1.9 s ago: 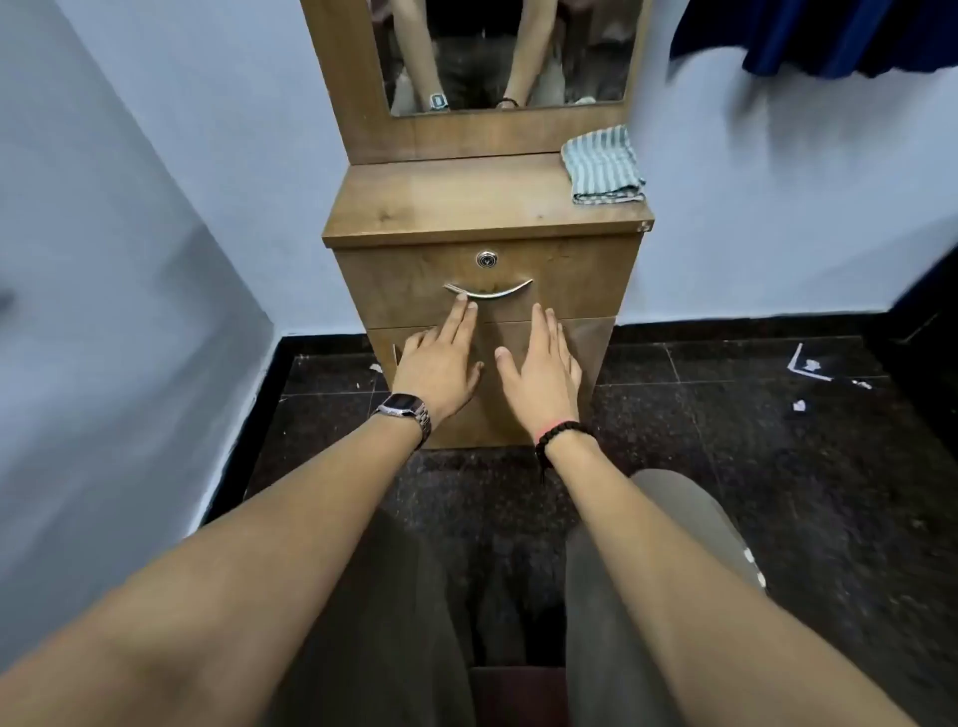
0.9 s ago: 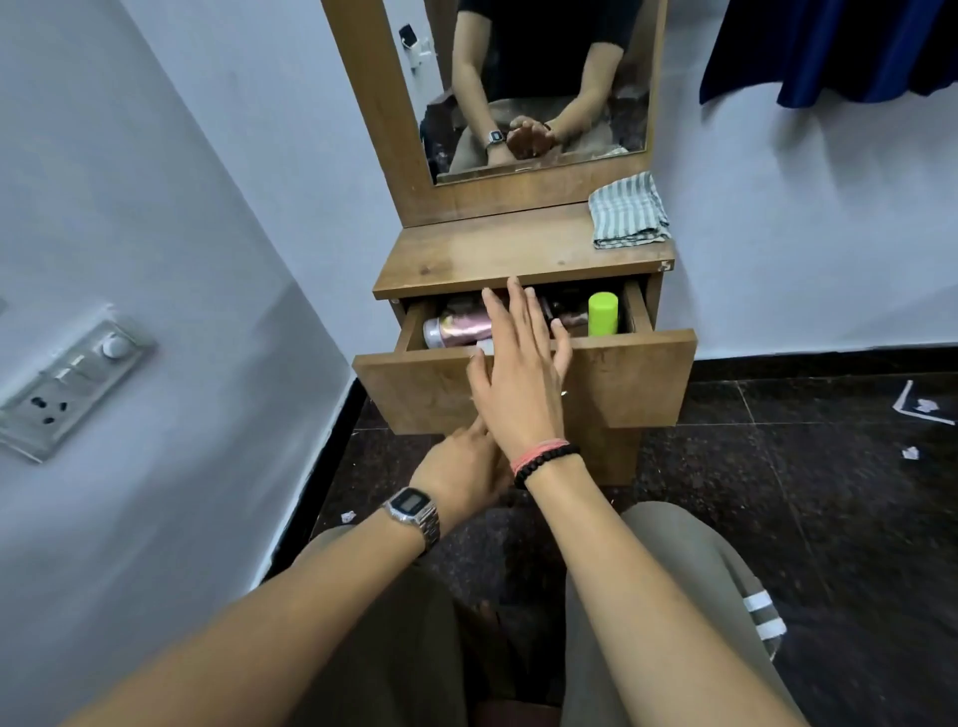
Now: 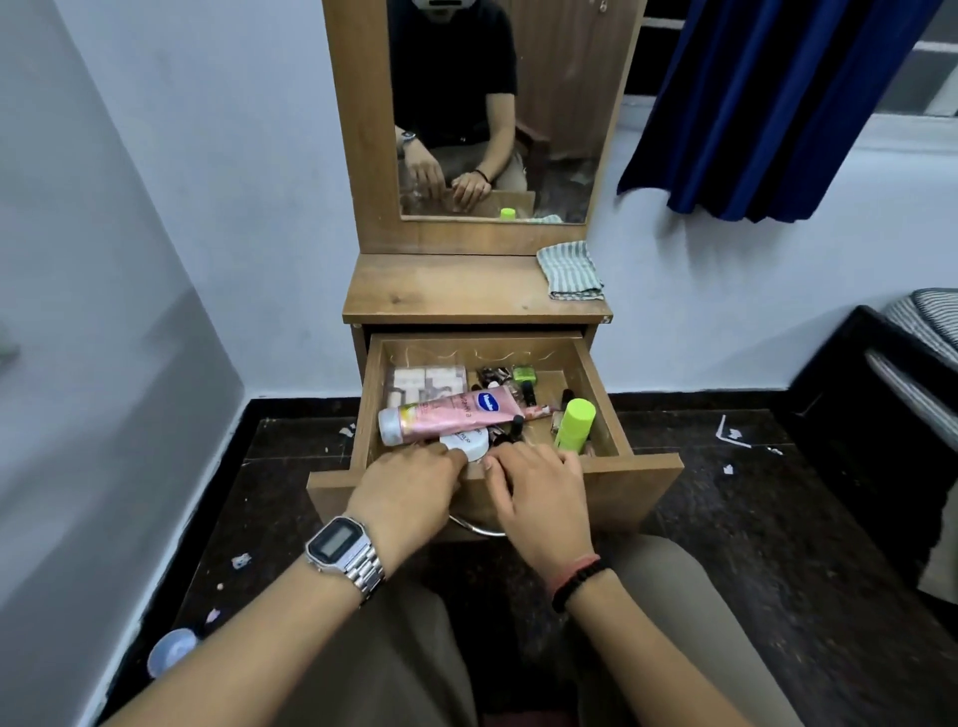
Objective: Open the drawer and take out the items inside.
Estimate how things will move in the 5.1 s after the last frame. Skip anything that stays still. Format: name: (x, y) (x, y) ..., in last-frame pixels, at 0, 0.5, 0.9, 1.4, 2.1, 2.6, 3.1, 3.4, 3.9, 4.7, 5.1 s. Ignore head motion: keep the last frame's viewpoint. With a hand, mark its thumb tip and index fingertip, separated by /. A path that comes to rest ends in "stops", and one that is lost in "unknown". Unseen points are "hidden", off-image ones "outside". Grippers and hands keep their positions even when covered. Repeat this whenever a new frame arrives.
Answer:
pink Vaseline tube: (452, 414) (452, 414) (472, 411) (469, 361) (564, 390) (560, 388) (563, 389) (556, 391) stops
flat clear plastic case: (428, 384) (428, 384) (428, 384) (428, 384) (428, 384) (438, 390) (445, 370) (450, 272) (433, 287) (418, 266) (420, 263)
left hand: (459, 464)/(465, 454) (465, 468)/(458, 469) (442, 439)/(437, 381) (450, 412)/(430, 362) (429, 391)/(450, 393) (435, 420)/(454, 377) (439, 369)/(442, 341) (419, 280)/(431, 253) (413, 300)/(427, 286) (403, 274)/(417, 266) (397, 273)/(415, 268)
right hand: (493, 457)/(492, 471) (496, 455)/(495, 475) (501, 430)/(508, 456) (500, 422)/(506, 405) (539, 387)/(548, 388) (533, 387)/(537, 394) (535, 388)/(530, 401) (531, 389)/(529, 406) (527, 396)/(526, 406) (521, 401)/(524, 410) (530, 401)/(525, 407)

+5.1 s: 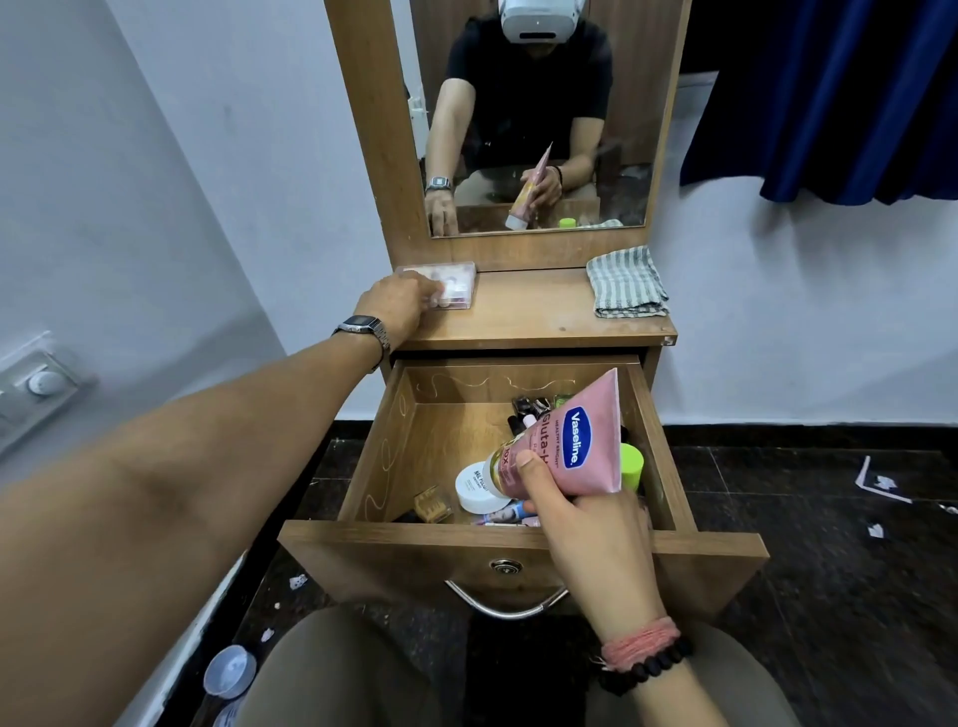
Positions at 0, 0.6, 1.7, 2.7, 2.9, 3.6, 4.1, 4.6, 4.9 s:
pink Vaseline tube: (563, 447) (547, 453) (400, 198) (399, 208) stops
lime green stick bottle: (630, 469) (630, 469) (630, 469) (600, 461) (574, 434) (400, 293) (384, 291) stops
left hand: (417, 296)/(440, 290) (515, 522)/(521, 408) (434, 239)/(376, 211) (608, 460)/(611, 417) (582, 443)/(590, 394) (399, 300)/(394, 282) (372, 317)/(353, 292) (496, 449)/(505, 429) (507, 511)/(507, 439)
right hand: (528, 454)/(538, 457) (514, 463)/(524, 464) (507, 453)/(519, 411) (609, 476)/(637, 414) (559, 463)/(581, 426) (403, 310)/(410, 283) (426, 323)/(430, 280) (577, 413)/(543, 403) (559, 422)/(530, 421)

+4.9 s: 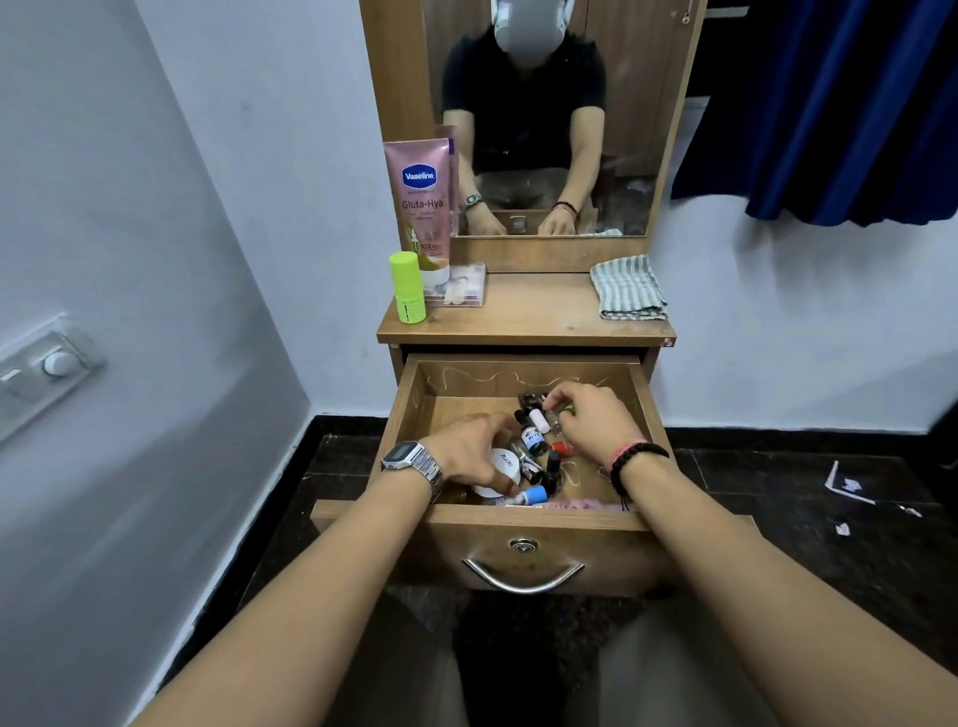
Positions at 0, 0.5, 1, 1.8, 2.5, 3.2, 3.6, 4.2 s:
round white cream jar: (498, 471) (508, 388) (476, 325) (450, 314) stops
nail polish with gold cap: (531, 469) (531, 469) (531, 469) (500, 476) (492, 311) (485, 304) stops
left hand: (519, 494)/(517, 429) (529, 406)/(500, 364) (494, 335)/(477, 311) (478, 464)/(509, 467) (494, 312)/(498, 284) (491, 294)/(486, 278) (520, 285)/(528, 276) (510, 435)/(523, 422)
right hand: (568, 413)/(541, 412) (528, 419)/(502, 361) (542, 397)/(526, 357) (565, 397)/(542, 396) (569, 397)/(545, 395) (565, 398)/(542, 396) (584, 385)/(560, 371) (558, 413)/(539, 401)

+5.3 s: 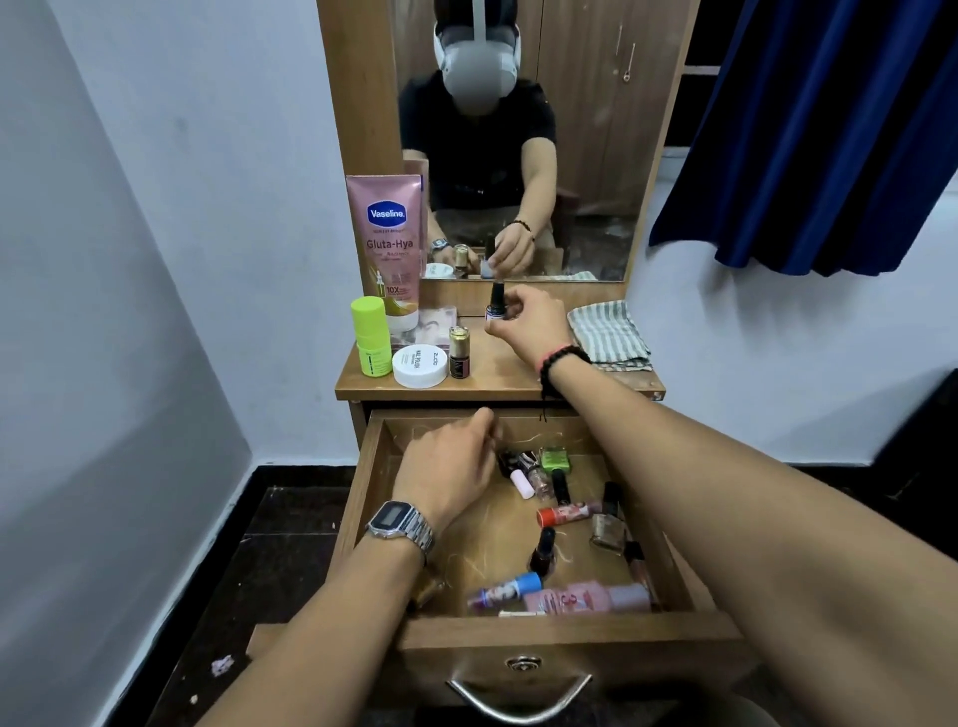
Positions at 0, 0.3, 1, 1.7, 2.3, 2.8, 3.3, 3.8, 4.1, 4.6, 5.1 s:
black nail polish with blue-white label: (497, 306) (480, 301) (477, 312) stops
green nail polish with black cap: (555, 469) (555, 469) (555, 469) (564, 412) (517, 308) (507, 312) stops
beige nail polish with black cap: (609, 523) (609, 523) (609, 523) (609, 523) (609, 523) (609, 523) (609, 523) (600, 531) (592, 549) (591, 457) (554, 316)
left hand: (490, 439)/(492, 430) (485, 434)/(484, 428) (479, 454)/(482, 449) (482, 449)/(478, 444) (480, 454)/(484, 451) (479, 455)/(484, 451) (481, 457)/(482, 452) (486, 465)/(486, 461) (485, 467)/(489, 464) stops
right hand: (486, 322)/(492, 307) (471, 317)/(478, 307) (560, 459)/(558, 465) (572, 390)/(570, 392) (524, 282)/(519, 283) (513, 278)/(516, 270) (608, 482)/(609, 477) (610, 489)/(612, 493) (621, 538)/(622, 513) (581, 426)/(586, 414) (547, 275)/(570, 284)

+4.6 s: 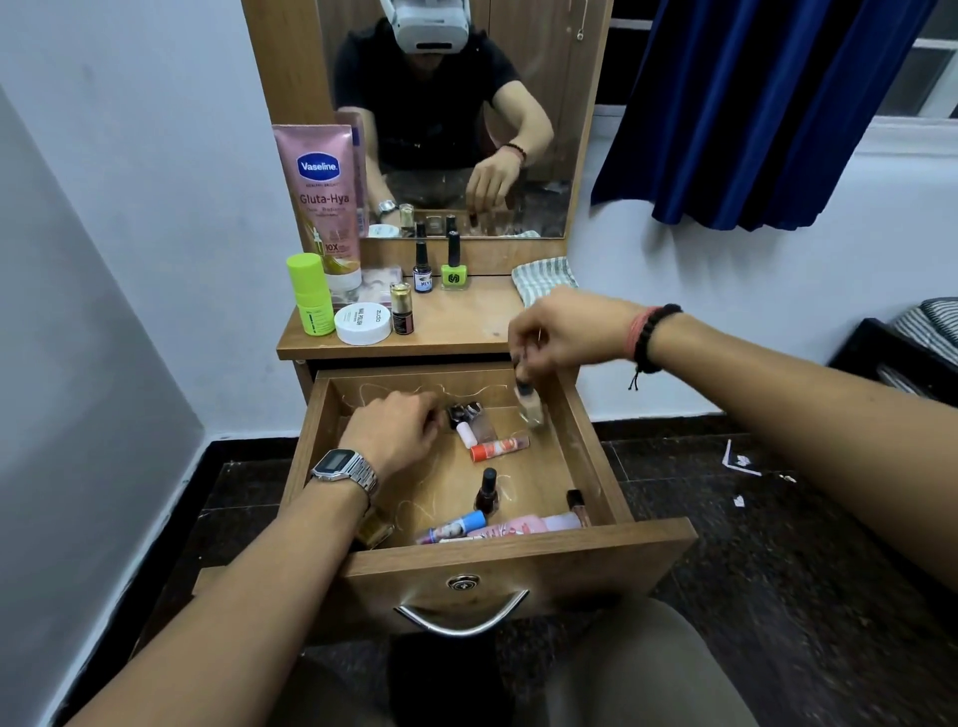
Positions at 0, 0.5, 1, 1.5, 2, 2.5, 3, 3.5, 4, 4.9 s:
beige nail polish with black cap: (528, 402) (494, 271) stops
pink lip balm with red cap: (500, 447) (500, 447) (500, 447) (500, 447) (495, 453) (461, 399) (478, 343) (412, 273) stops
left hand: (434, 420)/(437, 418) (433, 418)/(439, 419) (433, 418)/(440, 419) (432, 418)/(433, 411) (423, 426)/(437, 423) (459, 408)/(454, 388) (455, 383)/(438, 353) (445, 401)/(448, 394) (449, 401)/(449, 400) (412, 408)/(435, 413)
right hand: (519, 373)/(523, 362) (487, 230)/(510, 239) (477, 237)/(504, 232) (473, 364)/(492, 395) (512, 448)/(498, 439) (468, 420)/(463, 394) (482, 337)/(483, 325) (409, 267)/(411, 246) (401, 262)/(402, 237) (513, 391)/(485, 404)

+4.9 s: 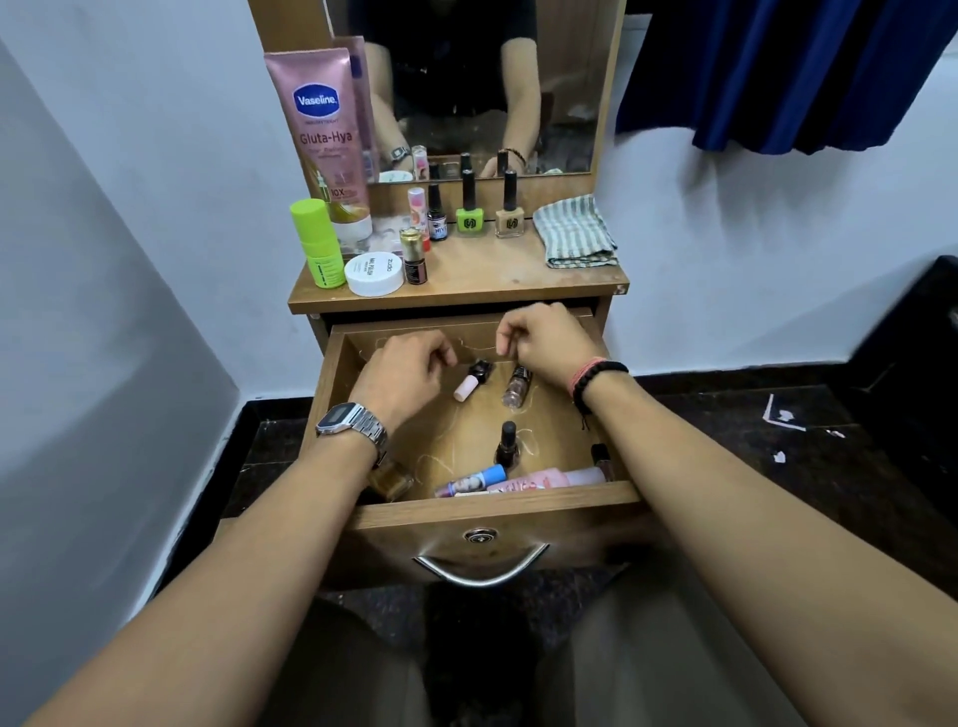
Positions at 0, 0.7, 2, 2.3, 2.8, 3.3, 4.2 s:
mauve nail polish with silver cap: (518, 387) (476, 361) (442, 225) stops
dark nail polish with pale pink cap: (472, 381) (472, 381) (472, 381) (472, 381) (471, 378) (467, 328) (473, 222)
left hand: (428, 361)/(452, 365) (472, 364)/(465, 348) (460, 337)/(454, 337) (438, 343)/(432, 340) (457, 378)/(449, 368) (438, 350)/(439, 346) (445, 357)/(446, 358)
right hand: (534, 341)/(503, 355) (480, 378)/(474, 357) (436, 236)/(454, 196) (445, 279)/(439, 285) (480, 386)/(467, 371) (461, 336)/(462, 332) (473, 205)/(485, 154)

